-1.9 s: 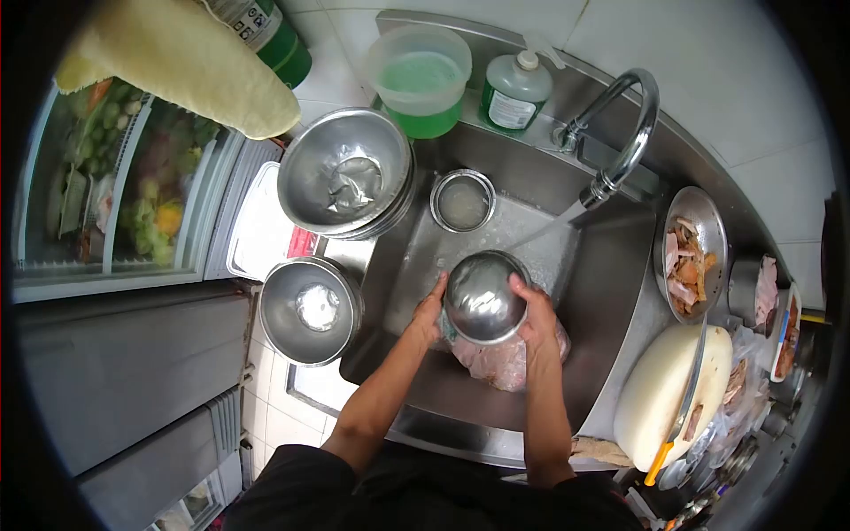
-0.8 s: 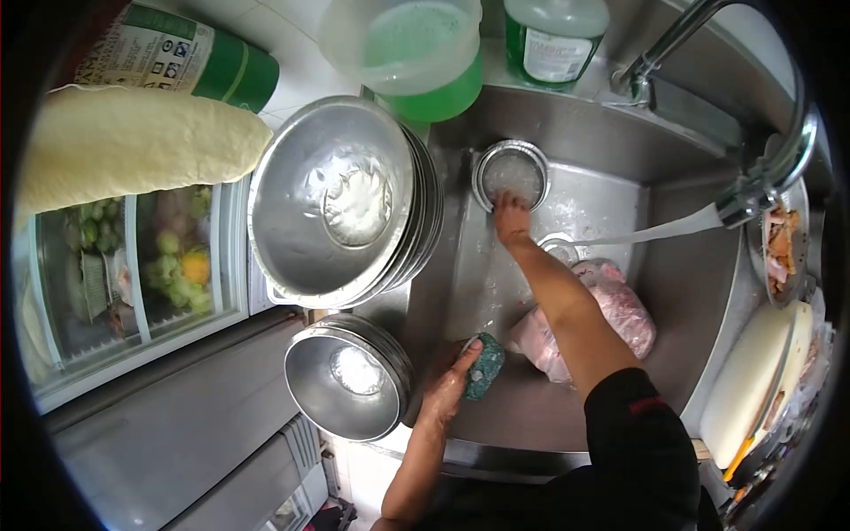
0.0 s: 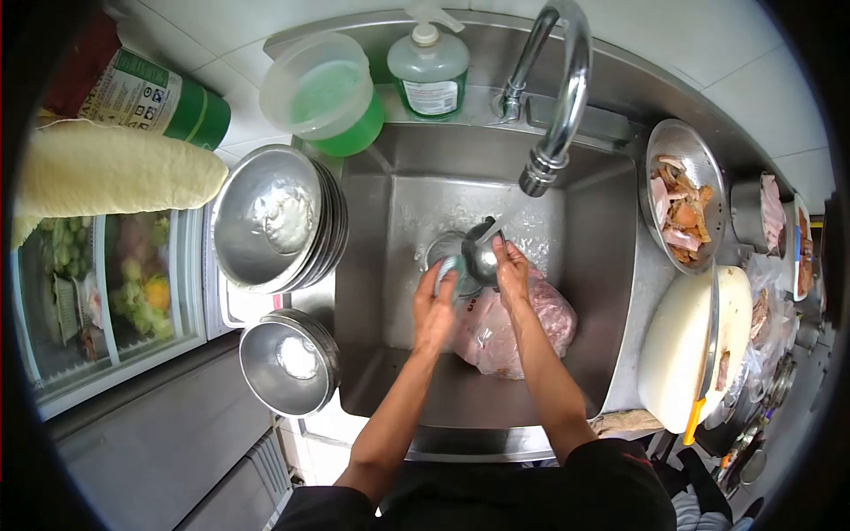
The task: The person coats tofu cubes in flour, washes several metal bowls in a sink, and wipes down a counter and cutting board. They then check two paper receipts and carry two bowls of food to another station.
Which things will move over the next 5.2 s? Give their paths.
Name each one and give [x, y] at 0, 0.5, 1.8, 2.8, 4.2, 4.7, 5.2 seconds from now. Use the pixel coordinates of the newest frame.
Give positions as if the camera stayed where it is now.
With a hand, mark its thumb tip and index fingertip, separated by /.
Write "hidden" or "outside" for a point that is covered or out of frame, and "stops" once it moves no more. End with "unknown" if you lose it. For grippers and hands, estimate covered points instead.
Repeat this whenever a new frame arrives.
small steel bowl: [483, 252] [497, 223] [493, 233] [278, 385] [280, 367] stops
small steel bowl: [448, 258] [448, 258] [448, 258] [448, 258] [498, 221] [483, 249] [488, 257]
green scouring sponge: [452, 273] [471, 236] [464, 219] [433, 352] hidden [415, 246] [490, 229]
left hand: [457, 270]/[451, 261] [476, 232]/[452, 238] [462, 239]/[444, 214] [416, 354]/[416, 348] [469, 235]/[461, 232] [432, 261]/[422, 245] [492, 256]/[497, 236]
right hand: [495, 236]/[488, 246] [483, 265]/[481, 244] [492, 288]/[478, 257] [338, 430]/[315, 430] [483, 260]/[482, 244] [513, 274]/[512, 246] [515, 278]/[521, 238]

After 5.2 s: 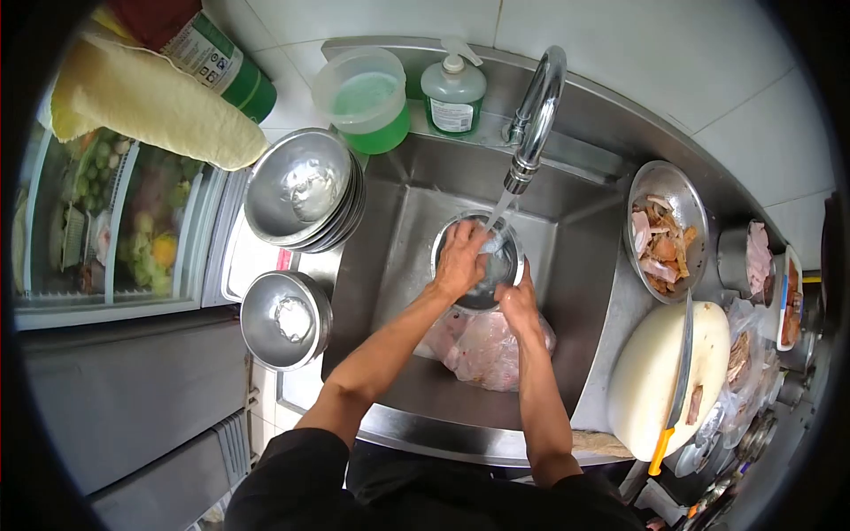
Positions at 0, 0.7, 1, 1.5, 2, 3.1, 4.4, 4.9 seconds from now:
large steel bowl: [299, 185] [299, 185] [299, 185] [299, 185] [299, 185] [299, 185] [358, 234] [286, 264]
small steel bowl: [478, 260] [482, 285] [488, 272] [466, 215] [489, 186] [335, 337] [495, 253] [556, 360]
green scouring sponge: [486, 243] [445, 289] [429, 307] [403, 222] [364, 92] stops
stack of large steel bowls: [307, 192] [307, 192] [307, 192] [307, 192] [307, 192] [307, 192] [400, 248] [408, 320]
stack of small steel bowls: [287, 320] [287, 320] [287, 320] [287, 320] [287, 320] [334, 341] [480, 240] [539, 350]
left hand: [482, 260]/[489, 243] [472, 279]/[478, 271] [429, 289]/[417, 301] [326, 52]/[302, 50] [206, 326]/[210, 322] [297, 354]/[299, 331] [353, 259]/[357, 250] [277, 264]/[284, 259]
right hand: [500, 283]/[511, 250] [510, 254]/[498, 262] [498, 253]/[503, 252] [486, 203]/[482, 185] [517, 143]/[509, 133] [347, 346]/[368, 317] [474, 266]/[474, 260] [541, 371]/[547, 357]

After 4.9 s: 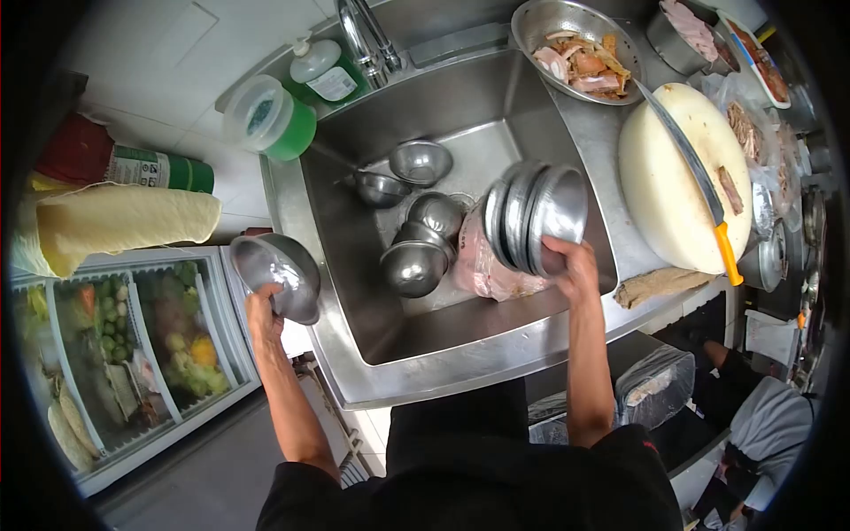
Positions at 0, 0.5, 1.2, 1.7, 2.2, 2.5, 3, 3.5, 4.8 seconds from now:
large steel bowl: [276, 276] [285, 249] [288, 254] [288, 254] [288, 254] [288, 254] [288, 254] hidden hidden
small steel bowl: [558, 219] [653, 302] [653, 289] [666, 291] [661, 287] stops
stack of large steel bowls: [416, 262] [416, 262] [416, 262] [424, 272] [422, 285] [427, 289] [309, 271] [282, 263] [287, 266]
stack of small steel bowls: [535, 219] [643, 298] [647, 290] [657, 292] [654, 288] stops
steel bowl: [437, 215] [437, 215] [437, 215] [437, 215] [437, 215] [437, 215] [437, 215] [420, 243] [420, 282]
left hand: [272, 282]/[276, 276] [279, 276]/[284, 276] [327, 275]/[323, 269] [400, 252]/[388, 245] [409, 294]/[405, 293] [416, 298]/[417, 300] [285, 299]/[281, 288] [263, 281]/[258, 277] [278, 280]/[278, 278]
right hand: [546, 235]/[547, 221] [650, 319]/[655, 312] [660, 313]/[678, 310] [672, 309]/[686, 302] [677, 289]/[705, 285] [678, 269]/[707, 264] [439, 179]/[456, 176] [416, 227]/[443, 210] [406, 268]/[427, 256]

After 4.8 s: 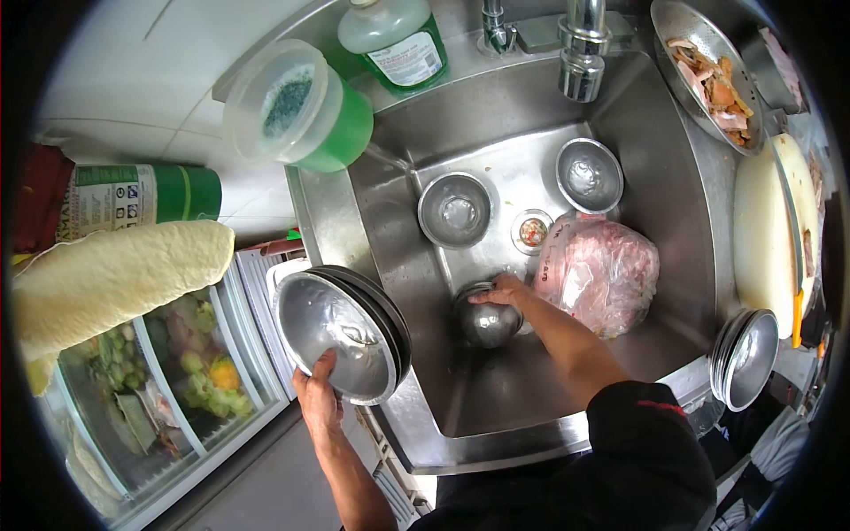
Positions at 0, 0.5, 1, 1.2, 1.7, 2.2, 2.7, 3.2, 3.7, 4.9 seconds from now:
small steel bowl: [750, 358] [750, 358] [750, 358] [750, 358] [750, 358] [750, 358] [750, 358] [750, 358] [724, 342] outside
stack of large steel bowls: [341, 335] [343, 335] [338, 334] [340, 336] [346, 331] [320, 354] [386, 411] [606, 458] [528, 421] outside
stack of small steel bowls: [744, 358] [744, 358] [744, 358] [744, 358] [744, 358] [744, 358] [744, 358] [744, 358] [719, 339] outside
steel bowl: [487, 315] [462, 202] [477, 196] [584, 164] [587, 169] [349, 313] hidden hidden hidden hidden
steel bowl: [454, 210] [454, 210] [476, 201] [583, 169] [573, 170] hidden hidden hidden hidden hidden
steel bowl: [588, 175] [588, 175] [588, 175] [580, 174] [559, 171] hidden hidden hidden hidden hidden
left hand: [328, 350]/[326, 341] [327, 349]/[324, 341] [328, 350]/[320, 341] [327, 351]/[321, 341] [324, 348]/[318, 339] [248, 348]/[308, 316] [369, 364]/[373, 325] [573, 360]/[570, 324] [582, 374]/[587, 340] outside
right hand: [475, 300]/[494, 282] [461, 256]/[460, 238] [509, 205]/[514, 215] [587, 191]/[588, 199] [584, 201]/[582, 198] [400, 336]/[405, 303] [394, 439]/[479, 360] outside/[688, 492] [713, 379]/[713, 362] outside

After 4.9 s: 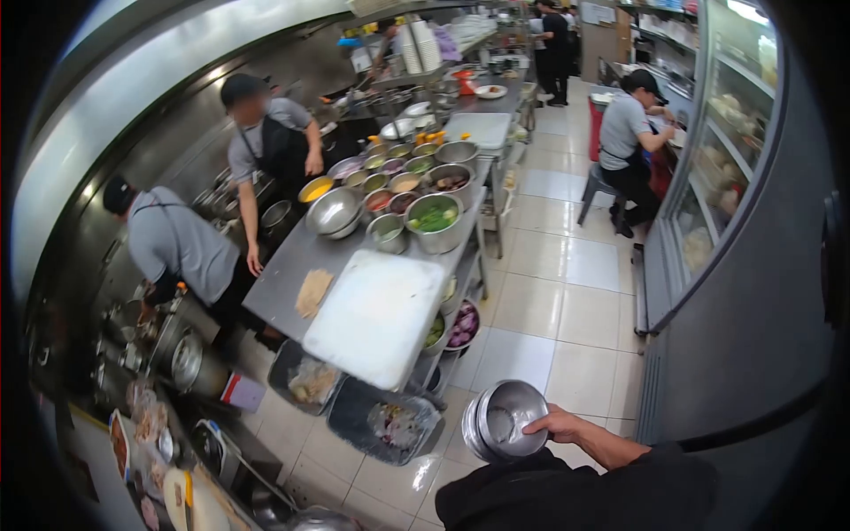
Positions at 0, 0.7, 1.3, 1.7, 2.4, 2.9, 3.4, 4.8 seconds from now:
small steel bowl: [513, 418] [617, 280] [621, 214] [588, 148] [545, 104] [497, 101] [488, 95] [488, 95]
stack of large steel bowls: [323, 522] [461, 283] [515, 167] [512, 135] [489, 107] [461, 103] [462, 97] [463, 93]
stack of small steel bowls: [505, 422] [611, 284] [617, 218] [585, 152] [546, 106] [497, 103] [488, 97] [488, 97]
left hand: [322, 471]/[325, 458] [444, 278]/[454, 272] [504, 173]/[511, 172] [501, 141]/[507, 141] [487, 117]/[491, 116] [462, 113]/[460, 116] [456, 104]/[454, 110] [466, 79]/[466, 82]
right hand: [522, 427]/[514, 408] [616, 296]/[617, 292] [620, 225]/[622, 227] [590, 157]/[592, 161] [553, 110]/[550, 111] [504, 104]/[500, 105] [503, 86]/[503, 90] [501, 80]/[499, 75]

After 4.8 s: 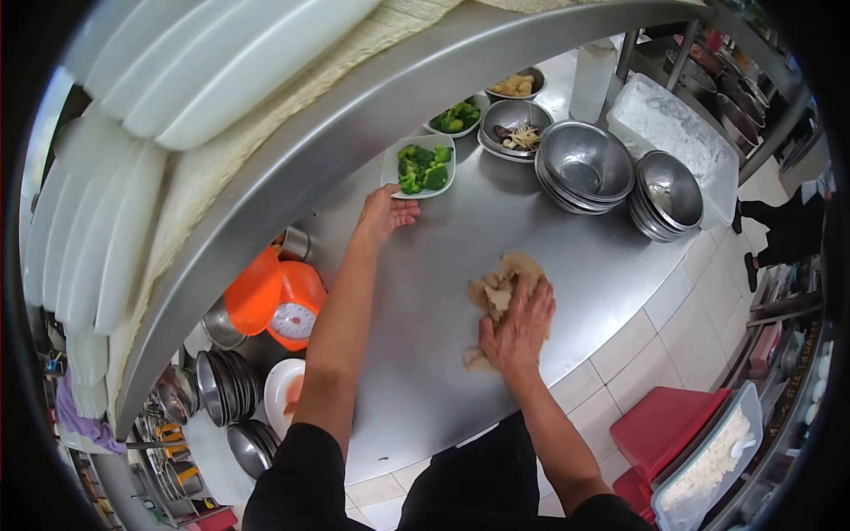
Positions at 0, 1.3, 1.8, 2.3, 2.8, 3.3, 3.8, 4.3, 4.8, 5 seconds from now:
beige wiping cloth: [505, 299] hidden [426, 409] [385, 429] [312, 476] [242, 434] [279, 504] [206, 418] [222, 384] [224, 394]
white square dish of broccoli: [420, 167] [341, 265] [399, 170] [393, 178] stops
left hand: [399, 187]/[404, 188] [322, 301]/[328, 288] [391, 192]/[394, 195] [423, 494]/[437, 477] outside outside outside outside outside outside/[293, 530]
right hand: [492, 315]/[524, 272] [348, 263]/[338, 247] [405, 423]/[389, 402] [386, 459]/[369, 443] [312, 493]/[298, 485] [230, 433]/[226, 420] [263, 509]/[257, 501] [191, 415]/[197, 403] [216, 393]/[214, 374] [223, 405]/[219, 388]

